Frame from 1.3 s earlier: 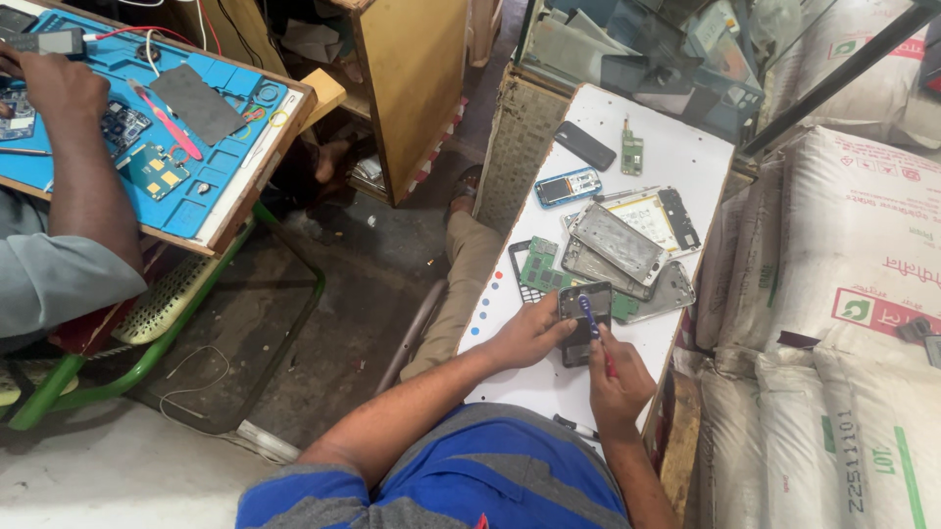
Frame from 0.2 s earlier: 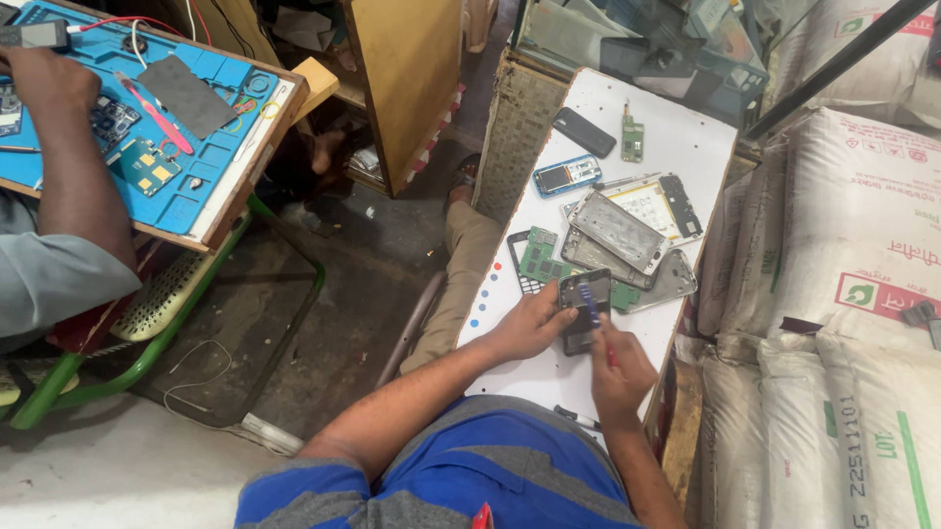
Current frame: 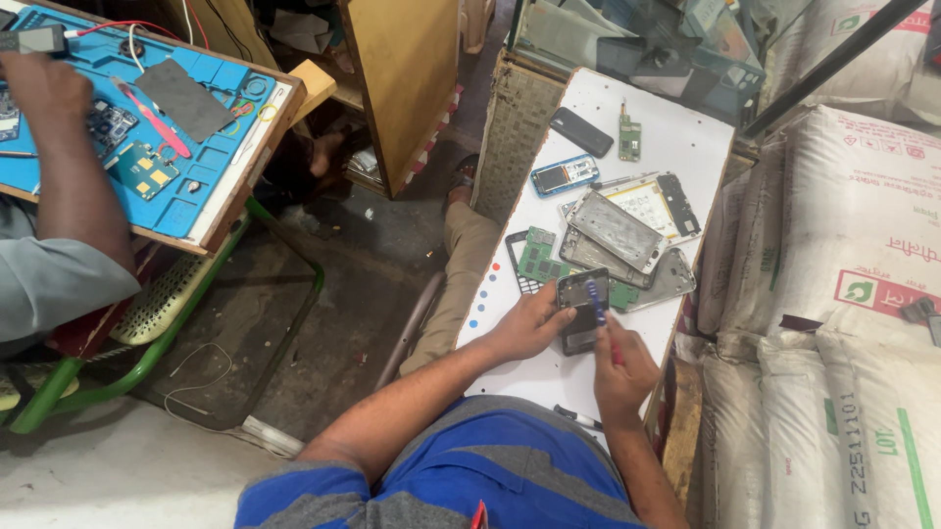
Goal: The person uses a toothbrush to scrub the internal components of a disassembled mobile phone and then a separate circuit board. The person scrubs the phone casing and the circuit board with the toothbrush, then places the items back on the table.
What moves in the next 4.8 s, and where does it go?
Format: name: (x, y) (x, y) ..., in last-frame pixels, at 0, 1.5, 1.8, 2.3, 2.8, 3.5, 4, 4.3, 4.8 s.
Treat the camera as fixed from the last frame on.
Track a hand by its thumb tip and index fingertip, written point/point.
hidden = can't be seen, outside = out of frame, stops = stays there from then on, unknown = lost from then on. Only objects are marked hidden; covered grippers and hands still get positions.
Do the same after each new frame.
blue and pink toothbrush: (604, 323) (596, 325) (599, 323) (583, 326) (610, 320) (590, 324) (607, 318) stops
right hand: (601, 327)/(607, 310) (593, 329)/(598, 314) (599, 327)/(604, 309) (585, 334)/(589, 317) (607, 327)/(614, 308) (590, 334)/(595, 317) (601, 328)/(611, 310) stops

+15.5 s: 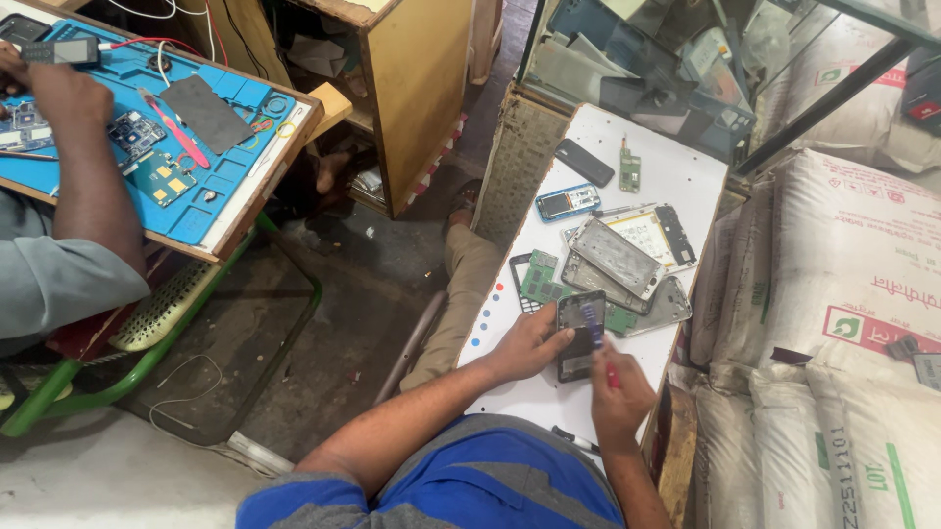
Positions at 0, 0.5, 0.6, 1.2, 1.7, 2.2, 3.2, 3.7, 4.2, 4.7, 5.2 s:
blue and pink toothbrush: (600, 347) (603, 344) (583, 345) (601, 340) (594, 338) (574, 348) (571, 354) (585, 346) (577, 347) (561, 354) (572, 352)
black opened smartphone frame: (579, 335) (578, 328) (577, 322) (568, 312) (557, 299) (549, 295) (528, 288) (530, 289) (531, 289) stops
left hand: (569, 333)/(561, 324) (566, 325)/(565, 310) (564, 323)/(564, 310) (555, 314)/(554, 293) (544, 305)/(538, 280) (532, 302)/(531, 282) (512, 288)/(515, 280) (513, 288)/(517, 278) (515, 289)/(519, 280) (516, 287)/(520, 277) (528, 292)/(525, 277)
right hand: (597, 350)/(603, 336) (600, 350)/(607, 332) (582, 356)/(587, 341) (597, 348)/(606, 331) (592, 347)/(600, 331) (574, 357)/(578, 343) (567, 356)/(572, 359) (584, 355)/(589, 345) (576, 349)/(581, 360) (561, 366)/(567, 356) (571, 361)/(576, 345)

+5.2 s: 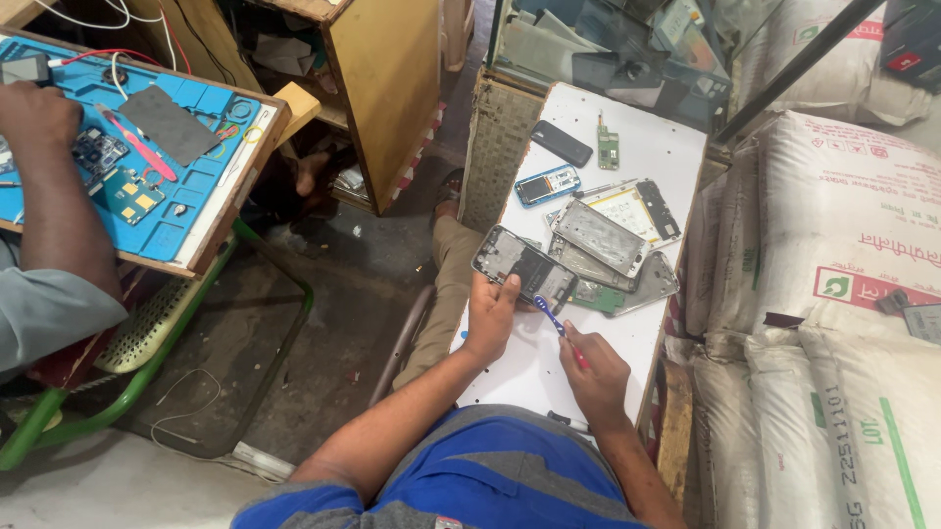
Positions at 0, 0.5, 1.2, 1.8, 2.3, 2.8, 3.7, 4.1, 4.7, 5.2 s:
blue and pink toothbrush: (562, 332) (577, 329) (585, 323) (589, 323) (592, 327) (602, 320) (605, 319) (590, 318) (559, 322) (573, 320)
black opened smartphone frame: (523, 270) (535, 274) (532, 267) (549, 295) (555, 302) (550, 292) (548, 285) (533, 271) stops
left hand: (514, 276)/(511, 262) (525, 282)/(544, 283) (523, 282)/(540, 270) (550, 310)/(558, 303) (555, 317)/(559, 315) (545, 305)/(555, 297) (543, 298)/(557, 288) (526, 283)/(538, 273) (525, 279)/(540, 272) (519, 280)/(534, 279)
right hand: (562, 342)/(565, 325) (574, 333)/(577, 334) (582, 331)/(591, 326) (581, 332)/(591, 309) (586, 335)/(595, 311) (597, 329)/(606, 306) (598, 327)/(609, 304) (585, 328)/(592, 304) (559, 340)/(560, 314) (571, 332)/(574, 309)

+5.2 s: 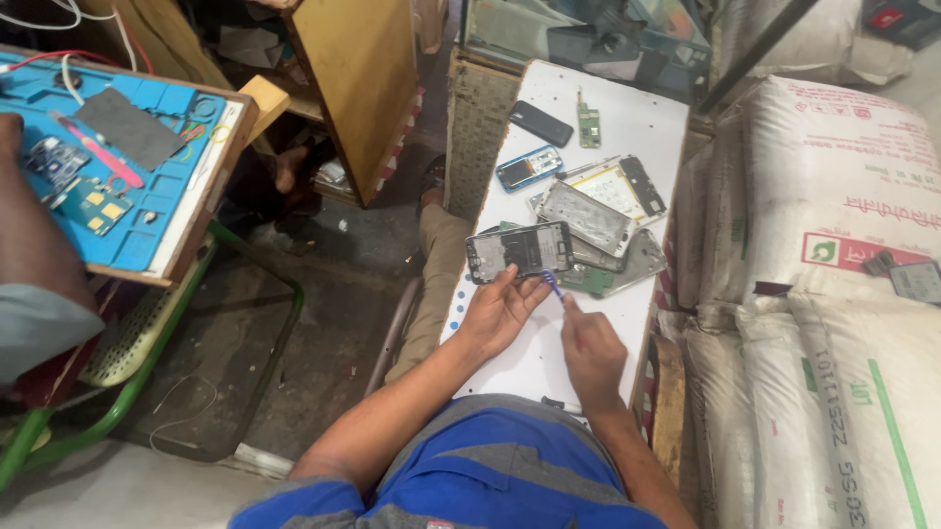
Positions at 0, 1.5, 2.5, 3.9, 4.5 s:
blue and pink toothbrush: (566, 307) (596, 307) (605, 304) (560, 316) (562, 309)
black opened smartphone frame: (519, 253) (535, 265) (548, 280) (531, 266) (540, 270)
left hand: (510, 269)/(526, 267) (525, 278)/(545, 266) (543, 295)/(555, 286) (522, 274)/(541, 269) (530, 282)/(544, 279)
right hand: (564, 320)/(566, 297) (592, 315)/(598, 297) (598, 311)/(608, 292) (560, 327)/(560, 307) (562, 323)/(565, 317)

